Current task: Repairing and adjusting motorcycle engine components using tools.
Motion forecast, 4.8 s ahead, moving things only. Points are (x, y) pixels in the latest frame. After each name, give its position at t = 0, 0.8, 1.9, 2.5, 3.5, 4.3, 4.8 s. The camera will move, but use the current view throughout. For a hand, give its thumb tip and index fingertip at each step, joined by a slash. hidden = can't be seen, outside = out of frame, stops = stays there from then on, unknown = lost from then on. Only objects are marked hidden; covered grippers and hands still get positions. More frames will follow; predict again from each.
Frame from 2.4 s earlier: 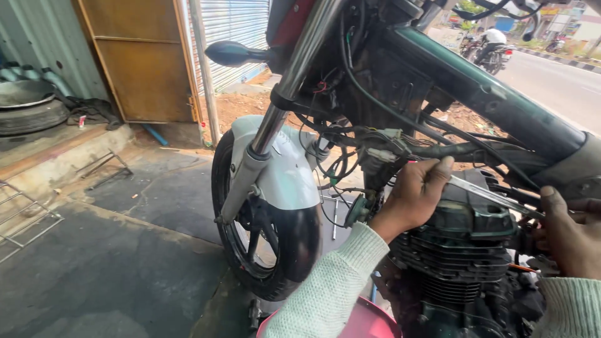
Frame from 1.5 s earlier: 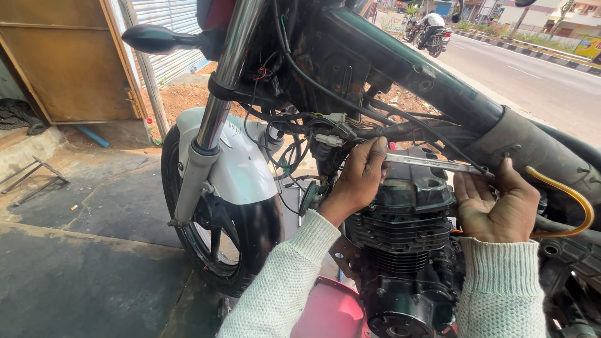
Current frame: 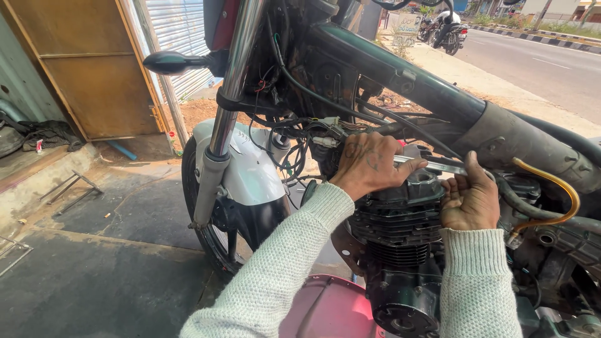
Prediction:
long silver ring spanner: (437, 166) (434, 163) (421, 159) (414, 158) (410, 169) (405, 165) hidden
left hand: (423, 167)/(391, 153) (425, 155)/(399, 156) (373, 175)/(349, 147) (350, 161)/(353, 149) (352, 159)/(357, 144) (357, 157)/(364, 153) (355, 157)/(362, 145)
right hand: (474, 152)/(471, 164) (482, 153)/(492, 163) (551, 140)/(498, 160) (515, 147)/(502, 177) (502, 189)/(485, 207) (505, 174)/(484, 195) unknown

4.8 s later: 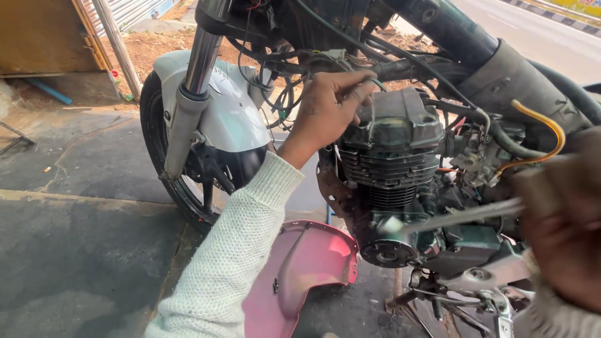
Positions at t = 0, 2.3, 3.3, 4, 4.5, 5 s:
left hand: (371, 88)/(376, 76) (407, 173)/(412, 129) (413, 160)/(410, 108) (399, 167)/(396, 151) unknown

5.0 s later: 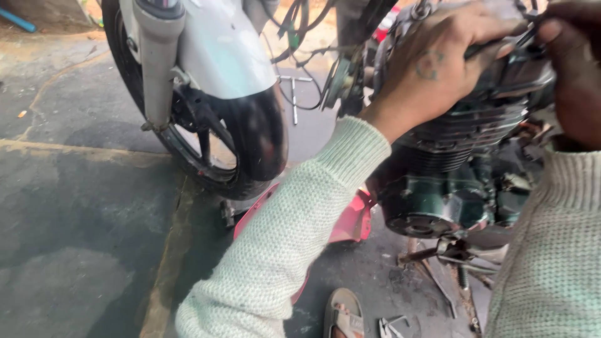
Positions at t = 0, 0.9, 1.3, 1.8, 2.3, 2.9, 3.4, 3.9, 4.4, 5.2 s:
left hand: (514, 54)/(517, 25) (537, 96)/(561, 32) (535, 97)/(555, 37) (560, 43)/(554, 32) (552, 45)/(565, 16) (551, 45)/(554, 25) (554, 49)/(564, 39) (566, 43)/(569, 30) (567, 42)/(581, 42) (565, 25)/(562, 25)

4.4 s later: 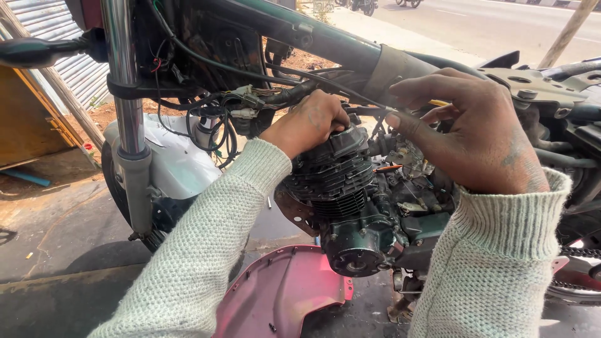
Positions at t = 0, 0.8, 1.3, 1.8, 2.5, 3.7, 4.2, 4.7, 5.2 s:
left hand: (340, 126)/(349, 124) (338, 117)/(340, 116) (334, 119)/(337, 117) (338, 126)/(335, 125) (329, 122)/(336, 120) (330, 138)/(343, 125) (339, 172)/(327, 147) (332, 203)/(321, 181) (343, 174)/(331, 144)
right hand: (392, 122)/(396, 90) (393, 126)/(398, 96) (397, 127)/(402, 99) (394, 128)/(399, 101) (396, 129)/(402, 100) (399, 130)/(402, 103) (390, 188)/(385, 164) outside outside

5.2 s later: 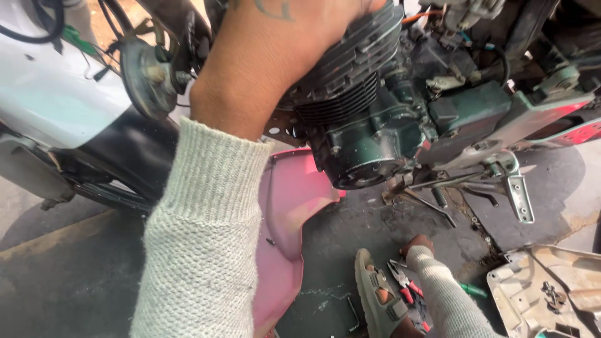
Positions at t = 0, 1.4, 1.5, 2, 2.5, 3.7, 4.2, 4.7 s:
left hand: (357, 49)/outside (355, 18)/outside (356, 20)/outside outside outside outside outside outside
right hand: (399, 254)/(410, 251) outside outside outside outside outside outside outside

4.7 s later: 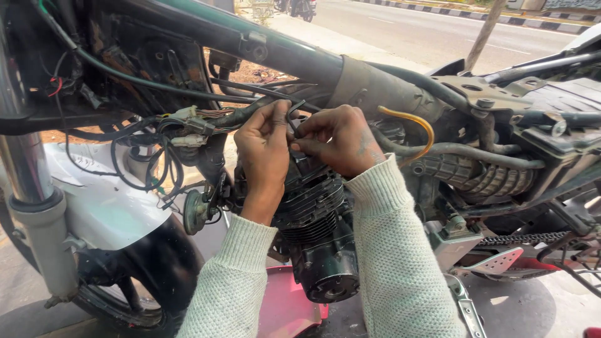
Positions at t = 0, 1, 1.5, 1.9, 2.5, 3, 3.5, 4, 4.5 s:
silver L-shaped hex key: (291, 113) (310, 114) (301, 107) (300, 109) (298, 112) (298, 112) (299, 112) (300, 111) (295, 121)
left hand: (291, 108)/(294, 102) (303, 112)/(304, 101) (290, 110)/(291, 101) (309, 122)/(309, 109) (289, 115)/(291, 109) (296, 126)/(305, 126) (300, 120)/(303, 102) (291, 117)/(293, 108) (305, 128)/(306, 121)
right hand: (298, 145)/(301, 131) (301, 133)/(305, 127) (294, 135)/(305, 128) (300, 135)/(303, 129) (294, 137)/(306, 136) (297, 140)/(296, 130) stops

